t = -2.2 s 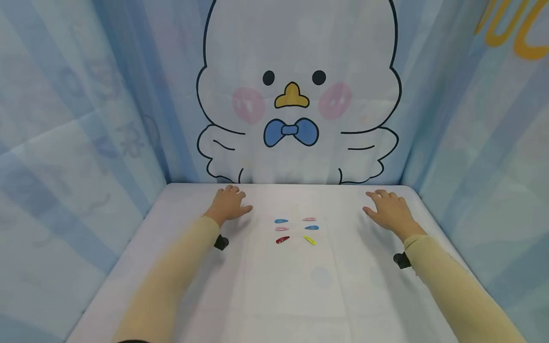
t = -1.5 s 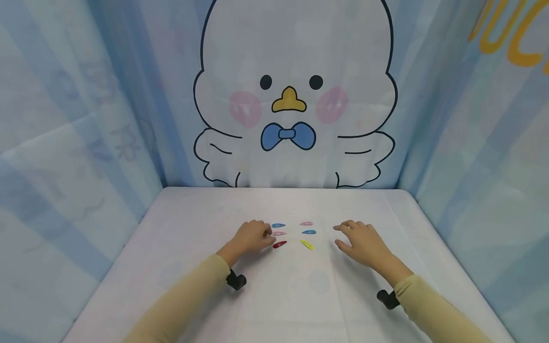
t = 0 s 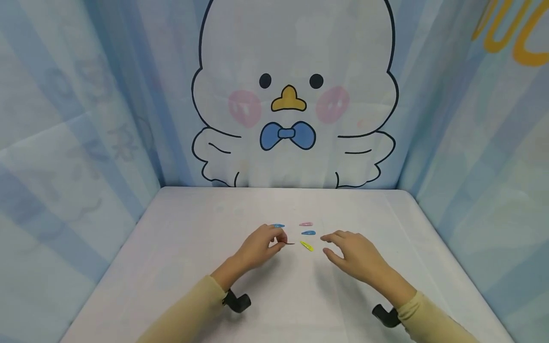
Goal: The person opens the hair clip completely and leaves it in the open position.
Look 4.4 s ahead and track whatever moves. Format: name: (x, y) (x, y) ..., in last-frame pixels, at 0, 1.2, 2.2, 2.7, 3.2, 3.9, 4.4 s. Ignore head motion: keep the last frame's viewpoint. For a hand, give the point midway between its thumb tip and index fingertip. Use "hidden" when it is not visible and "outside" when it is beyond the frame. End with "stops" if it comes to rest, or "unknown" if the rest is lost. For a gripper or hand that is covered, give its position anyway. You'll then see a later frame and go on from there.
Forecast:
red snap hair clip: (287, 244) (308, 257) (309, 252) (314, 246) (315, 244) (310, 243) (308, 241)
left hand: (287, 244) (306, 255) (304, 251) (306, 247) (307, 246) (302, 243) (302, 241)
right hand: (324, 245) (316, 257) (326, 244) (335, 251) (339, 256) (330, 257) (321, 243)

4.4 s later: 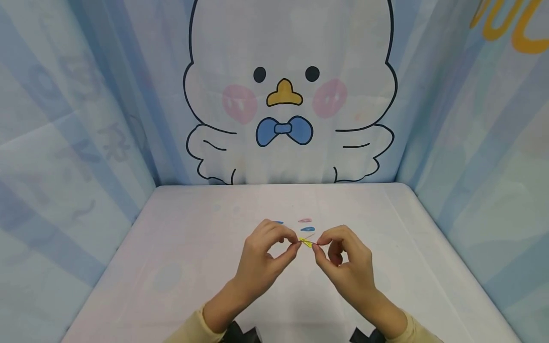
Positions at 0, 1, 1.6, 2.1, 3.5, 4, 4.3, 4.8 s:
red snap hair clip: (306, 241) (293, 242) (286, 248) (284, 251) (283, 252) (283, 252) hidden hidden
left hand: (300, 242) (288, 241) (282, 248) (281, 250) (278, 252) (280, 253) (289, 245) (299, 242)
right hand: (319, 243) (318, 231) (314, 230) (309, 241) (315, 242) (312, 237) (311, 239) (310, 245)

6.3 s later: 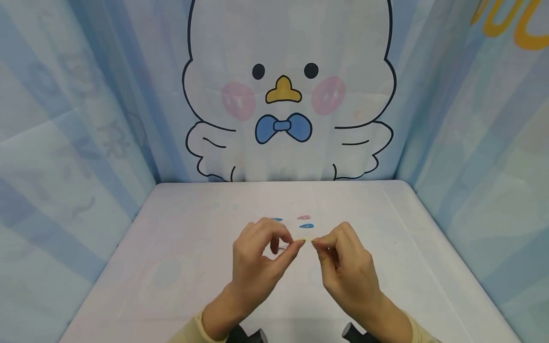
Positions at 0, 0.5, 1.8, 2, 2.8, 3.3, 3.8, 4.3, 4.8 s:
yellow snap hair clip: (307, 239) (305, 227) (303, 226) (303, 232) (307, 239) stops
left hand: (298, 240) (297, 241) (287, 238) (286, 236) (284, 228) (287, 226) (278, 226) stops
right hand: (318, 242) (319, 239) (312, 230) (312, 236) (313, 240) (308, 238) (310, 234) (315, 248) (320, 254)

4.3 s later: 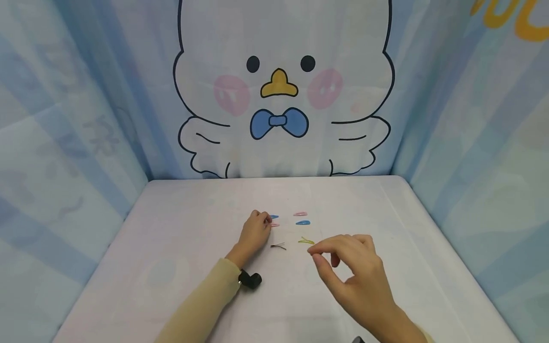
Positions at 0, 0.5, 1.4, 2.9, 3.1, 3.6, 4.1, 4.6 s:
pink snap hair clip: (274, 226) (274, 225) (280, 222) (303, 255) (301, 257) (304, 260) (308, 259) (295, 256)
left hand: (272, 223) (271, 225) (278, 222) (299, 253) (299, 253) (299, 255) (299, 259) (296, 259)
right hand: (313, 251) (318, 258) (315, 252) (313, 252) (316, 253) (321, 255) (326, 267) (326, 272)

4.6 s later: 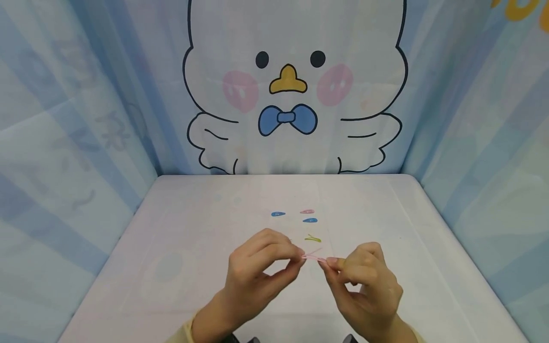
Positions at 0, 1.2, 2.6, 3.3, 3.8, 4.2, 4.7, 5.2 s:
pink snap hair clip: (313, 256) (305, 222) (288, 227) stops
blue snap hair clip: (311, 220) (311, 220) (311, 220) (310, 219) (308, 220) (309, 220) (311, 220) (301, 228)
left hand: (304, 257) (298, 225) (283, 228) (282, 230) (282, 230) (282, 230) (282, 228) (299, 227)
right hand: (335, 271) (332, 226) (318, 212) (313, 218) (316, 222) (317, 223) (318, 223) (311, 232)

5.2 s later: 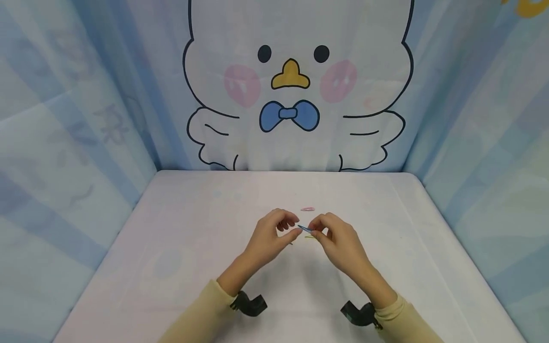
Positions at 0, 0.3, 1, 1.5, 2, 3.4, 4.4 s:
blue snap hair clip: (305, 229) (308, 232) (315, 243) (316, 249) (317, 250) (308, 222) (311, 221)
left hand: (300, 225) (304, 232) (306, 242) (306, 248) (306, 256) (292, 233) (285, 233)
right hand: (312, 231) (316, 237) (325, 244) (328, 250) (331, 247) (319, 225) (318, 223)

